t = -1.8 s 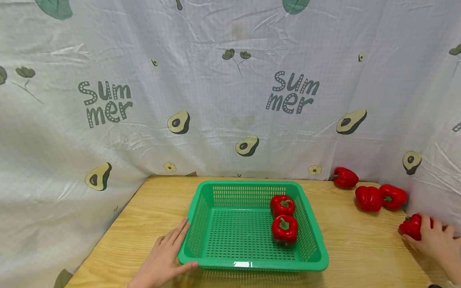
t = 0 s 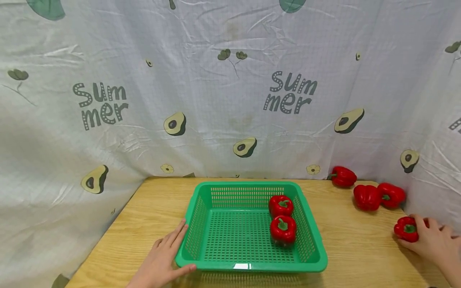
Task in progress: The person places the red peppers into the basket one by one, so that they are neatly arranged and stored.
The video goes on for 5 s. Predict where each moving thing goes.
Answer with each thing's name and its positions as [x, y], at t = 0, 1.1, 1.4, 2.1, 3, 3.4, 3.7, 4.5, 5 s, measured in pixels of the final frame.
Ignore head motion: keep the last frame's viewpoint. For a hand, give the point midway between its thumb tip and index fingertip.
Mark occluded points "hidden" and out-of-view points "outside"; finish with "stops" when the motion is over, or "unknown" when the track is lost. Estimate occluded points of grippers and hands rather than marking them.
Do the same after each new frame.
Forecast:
red bell pepper: [408, 230] [376, 225] [369, 222] [347, 219] [323, 211] [309, 209] [302, 208] [282, 199] [270, 195]
right hand: [402, 230] [369, 224] [363, 222] [338, 218] [312, 211] [300, 209] [291, 210] [273, 200] [261, 196]

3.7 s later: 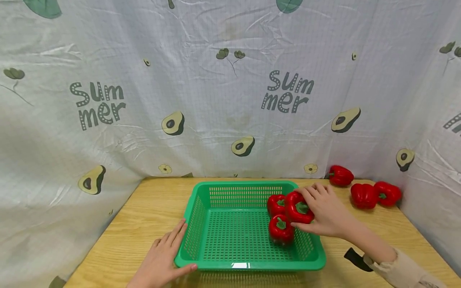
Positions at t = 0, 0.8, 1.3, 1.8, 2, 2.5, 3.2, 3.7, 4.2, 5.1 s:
red bell pepper: [300, 207] [280, 198] [269, 194] [261, 192] [259, 191] [256, 196] [257, 201] [256, 207] stops
right hand: [290, 209] [271, 199] [260, 195] [252, 192] [249, 191] [247, 195] [245, 206] [248, 213] [248, 210] [249, 203]

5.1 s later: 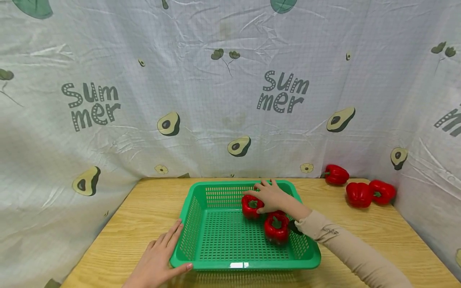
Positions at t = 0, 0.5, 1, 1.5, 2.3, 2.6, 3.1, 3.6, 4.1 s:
right hand: [246, 203] [250, 199] [271, 206] [301, 205] [345, 193] [352, 191] [353, 187] [351, 189] [349, 192]

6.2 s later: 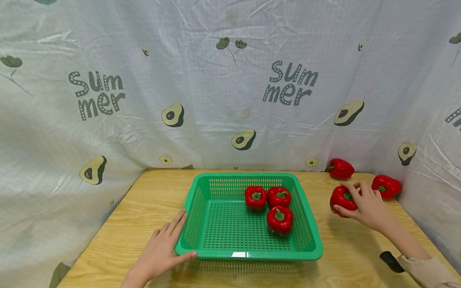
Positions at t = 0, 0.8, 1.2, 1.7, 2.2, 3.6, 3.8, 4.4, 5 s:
red bell pepper: [344, 201] [328, 201] [315, 201] [297, 203] [280, 207] [260, 213] [259, 214] [258, 217] [257, 219]
right hand: [334, 197] [318, 199] [304, 200] [285, 200] [266, 206] [247, 214] [246, 217] [246, 221] [247, 224]

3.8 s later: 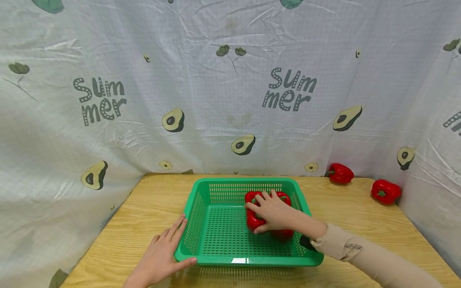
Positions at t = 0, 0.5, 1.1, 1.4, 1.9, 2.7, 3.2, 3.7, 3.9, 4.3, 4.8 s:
right hand: [246, 221] [246, 226] [247, 228] [246, 229] [249, 229] [271, 221] [290, 216] [318, 201] [326, 200] [345, 195] [360, 190]

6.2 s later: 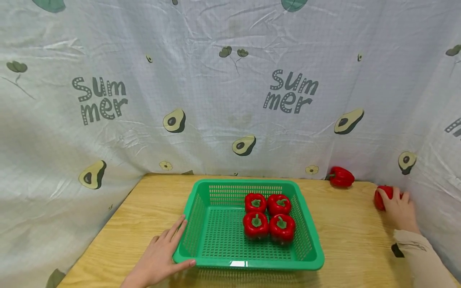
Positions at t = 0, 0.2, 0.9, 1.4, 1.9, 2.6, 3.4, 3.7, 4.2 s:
red bell pepper: [387, 198] [386, 199] [382, 204] [370, 207] [359, 210] [342, 212] [322, 205] [316, 202] [292, 200]
right hand: [379, 200] [377, 200] [368, 205] [358, 209] [349, 209] [335, 211] [316, 204] [309, 202] [285, 201]

